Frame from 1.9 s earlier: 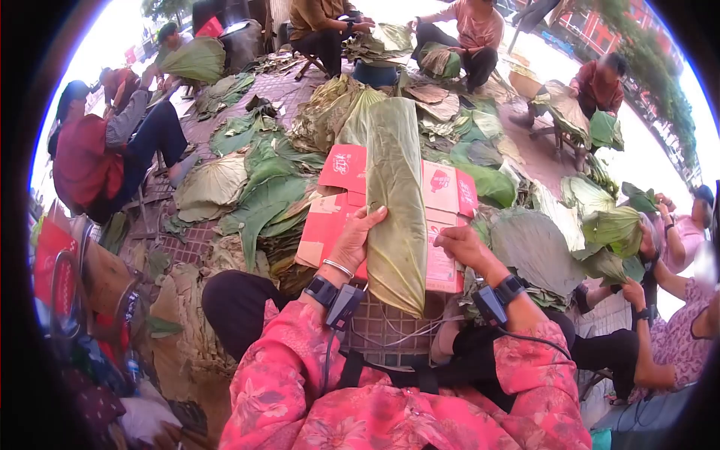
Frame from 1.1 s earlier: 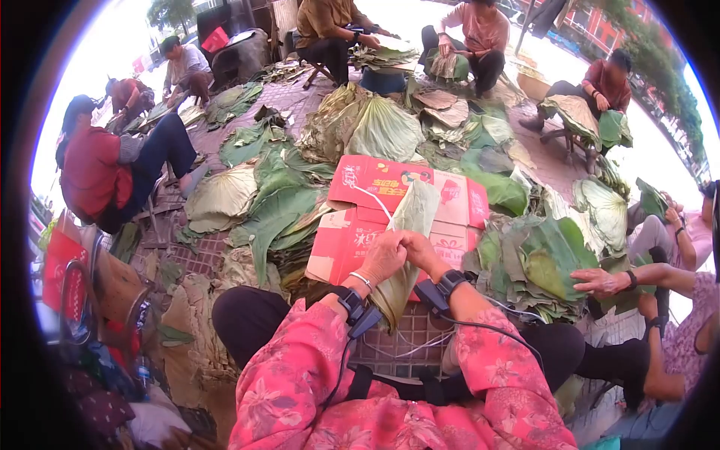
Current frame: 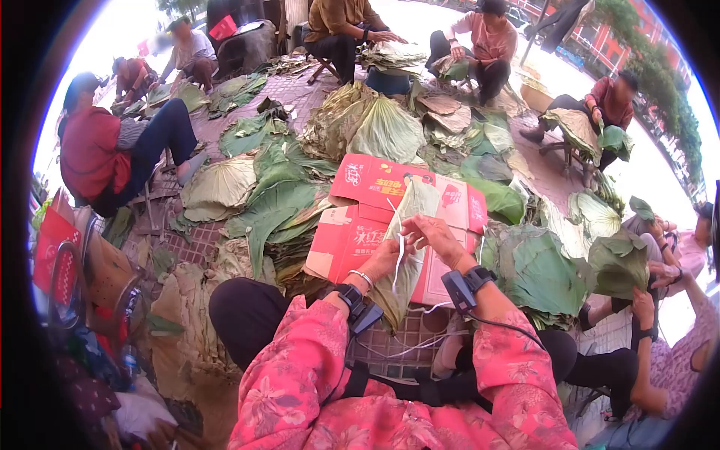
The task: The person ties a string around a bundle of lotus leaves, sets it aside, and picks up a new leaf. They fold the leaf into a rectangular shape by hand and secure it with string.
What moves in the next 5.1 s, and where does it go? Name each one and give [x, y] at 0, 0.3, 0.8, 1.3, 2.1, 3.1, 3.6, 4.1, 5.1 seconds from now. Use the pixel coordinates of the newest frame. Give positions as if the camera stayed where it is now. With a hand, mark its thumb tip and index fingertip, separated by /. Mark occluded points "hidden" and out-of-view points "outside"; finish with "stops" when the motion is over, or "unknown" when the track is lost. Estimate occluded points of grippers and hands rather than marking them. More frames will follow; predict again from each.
white string: [401, 247] [398, 252] [384, 249] [397, 251] [406, 254] [410, 259] [416, 258] stops
left hand: [408, 242]/[411, 250] [413, 250]/[416, 255] [408, 251]/[411, 250] [403, 249]/[404, 246] [407, 250]/[405, 251] [402, 263]/[397, 259] [407, 264]/[402, 261] [422, 268]/[421, 266] [419, 258]/[422, 247]
right hand: [415, 221]/[405, 226] [420, 245]/[400, 234] [417, 258]/[413, 257] [412, 254]/[404, 248] [419, 251]/[424, 250] [432, 247]/[436, 249] [439, 239]/[441, 241] [431, 245]/[439, 252] [419, 275]/[420, 281]

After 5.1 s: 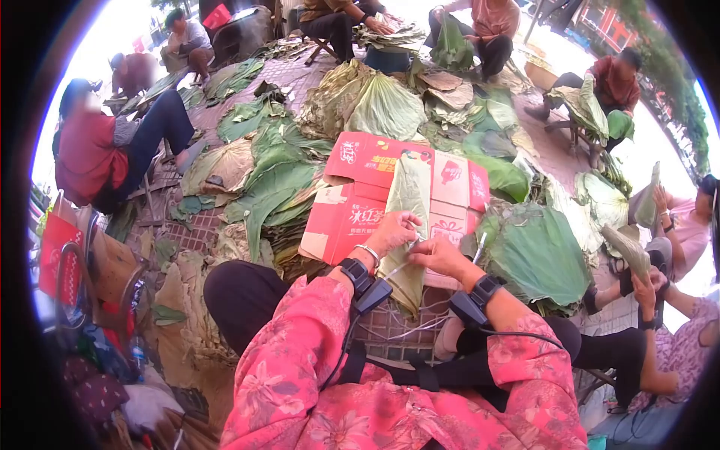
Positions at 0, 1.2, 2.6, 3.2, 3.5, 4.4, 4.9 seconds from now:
white string: [414, 241] [415, 232] [414, 229] [416, 237] [416, 211] stops
left hand: [416, 237]/[420, 225] [414, 235]/[417, 221] [412, 231]/[413, 231] [397, 233]/[393, 233] [397, 213]/[395, 195] [413, 185]/[407, 163] [415, 190]/[408, 168]
right hand: [415, 255]/[416, 261] [418, 239]/[424, 236] [420, 229]/[425, 227] [433, 237]/[439, 239] [428, 240]/[438, 221] [388, 234]/[398, 202] [381, 241]/[391, 209]

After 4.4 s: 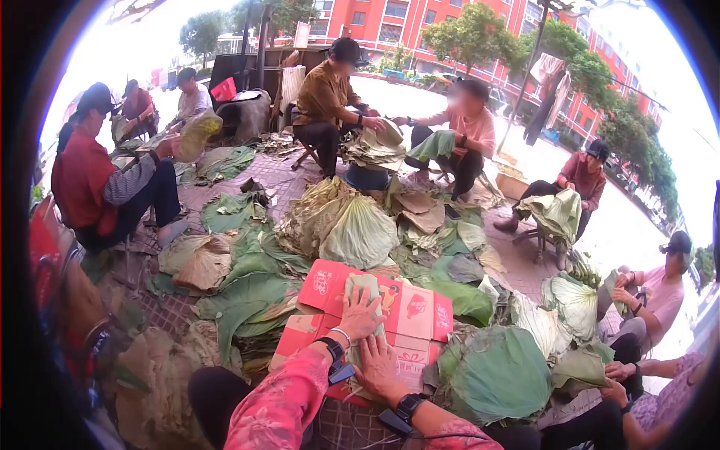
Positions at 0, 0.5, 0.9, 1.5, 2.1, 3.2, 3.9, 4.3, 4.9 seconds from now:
folded lotus leaf bundle: [363, 332] [363, 332] [363, 332] [363, 332] [363, 332] [363, 332] [363, 332] [363, 332] [374, 342]
right hand: [353, 366]/[365, 338] [347, 371]/[358, 343] [347, 371]/[357, 343] [345, 368]/[358, 342] [346, 369]/[359, 342] [344, 387]/[355, 357] [349, 387]/[358, 360] [358, 383]/[372, 356] [373, 368]/[387, 363]

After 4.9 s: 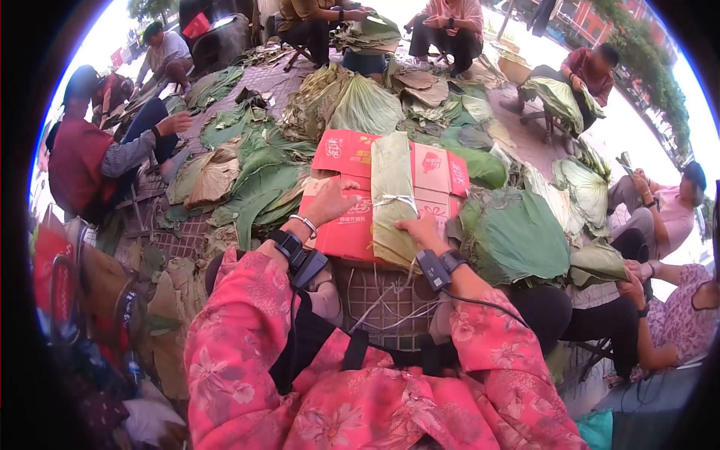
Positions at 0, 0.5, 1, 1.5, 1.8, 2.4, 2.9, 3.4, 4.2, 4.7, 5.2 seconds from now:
folded lotus leaf bundle: [394, 200] [659, 199] [548, 380] [560, 371] stops
white string: [397, 199] [661, 199] [547, 381] [549, 381] [549, 381] hidden hidden hidden hidden hidden hidden
large green lotus leaf: [521, 236] [521, 236] [521, 236] [521, 236] [521, 227] [441, 270] [388, 235] [391, 143] [389, 194] stops
dull green lotus leaf: hidden hidden hidden hidden hidden [532, 230] [532, 230] [532, 230] [532, 230] [532, 230] [525, 216]
left hand: [357, 198]/[354, 186] [350, 202]/[350, 195] [349, 216]/[351, 211] [401, 255]/[401, 238] [456, 267]/[455, 237] [437, 259]/[441, 245] [393, 207]/[388, 203] [355, 125]/[352, 118] [320, 216]/[331, 201] [343, 226]/[347, 194] [419, 267]/[427, 239]
right hand: [396, 223]/[409, 219] [653, 236]/[657, 220] [538, 401]/[543, 398] [561, 286]/[566, 269] [562, 250]/[563, 248] [485, 277]/[474, 259] [440, 256]/[436, 248] [469, 148]/[470, 139] [426, 248]/[424, 233] [544, 259]/[544, 239] [558, 242]/[563, 249]

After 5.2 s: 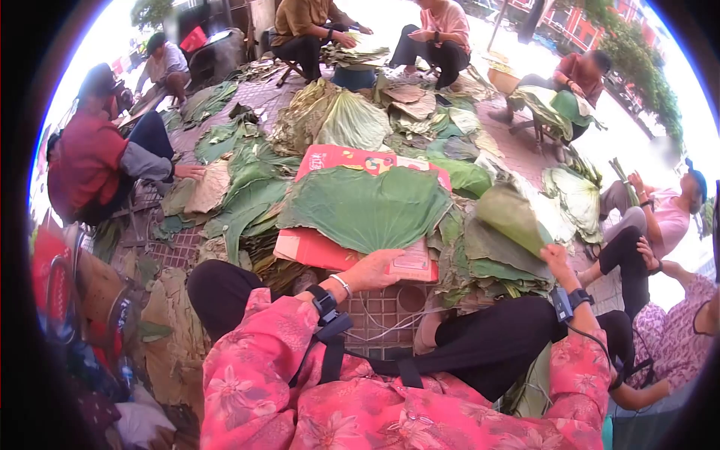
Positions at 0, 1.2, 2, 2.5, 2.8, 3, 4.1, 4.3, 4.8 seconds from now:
dull green lotus leaf: [509, 225] [368, 205] stops
grey-brown lotus leaf: hidden [508, 235] [508, 235] [508, 235] [508, 235] [511, 237] [375, 202] [376, 199] [368, 204]
left hand: [396, 278]/[403, 250] [336, 223]/[324, 216] [362, 258]/[359, 231] [362, 260]/[359, 231] [363, 260]/[359, 231] [362, 260]/[359, 231] [324, 213]/[323, 211] [325, 214]/[316, 212] [331, 221]/[303, 210]
right hand: [542, 250]/[548, 256] [362, 251]/[362, 239] [401, 228]/[409, 210] [510, 245]/[511, 229] [536, 282]/[537, 267] [538, 278]/[538, 268] [376, 237]/[376, 233] [374, 235]/[374, 229] [376, 252]/[367, 245]

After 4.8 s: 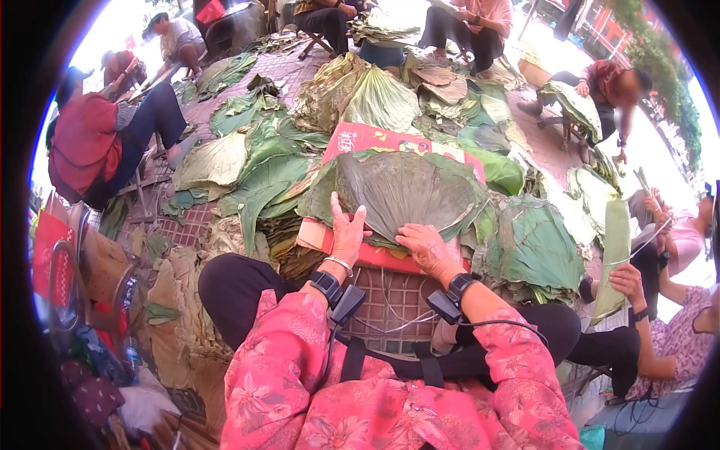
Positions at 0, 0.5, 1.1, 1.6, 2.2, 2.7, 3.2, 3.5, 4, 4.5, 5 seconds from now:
green lotus leaf with curled edges: [538, 242] [538, 242] [538, 242] [538, 242] [553, 224] [471, 70] [408, 192] [402, 189] [398, 197] stops
left hand: [363, 210]/[332, 195] [361, 207]/[355, 185] [388, 252]/[388, 227] [388, 256]/[388, 230] [386, 254]/[388, 229] [405, 231]/[404, 220] [379, 207]/[379, 212] [370, 201]/[371, 204] [368, 207]/[371, 212] [354, 217]/[357, 224] [341, 215]/[371, 235]
right hand: [410, 247]/[400, 239] [412, 249]/[401, 239] [564, 288]/[564, 268] [566, 295]/[566, 281] [600, 217]/[596, 215] [549, 107]/[546, 103] [413, 242]/[412, 229] [410, 247]/[411, 228] [421, 235]/[427, 219] [448, 219]/[460, 200] [453, 199]/[465, 178]

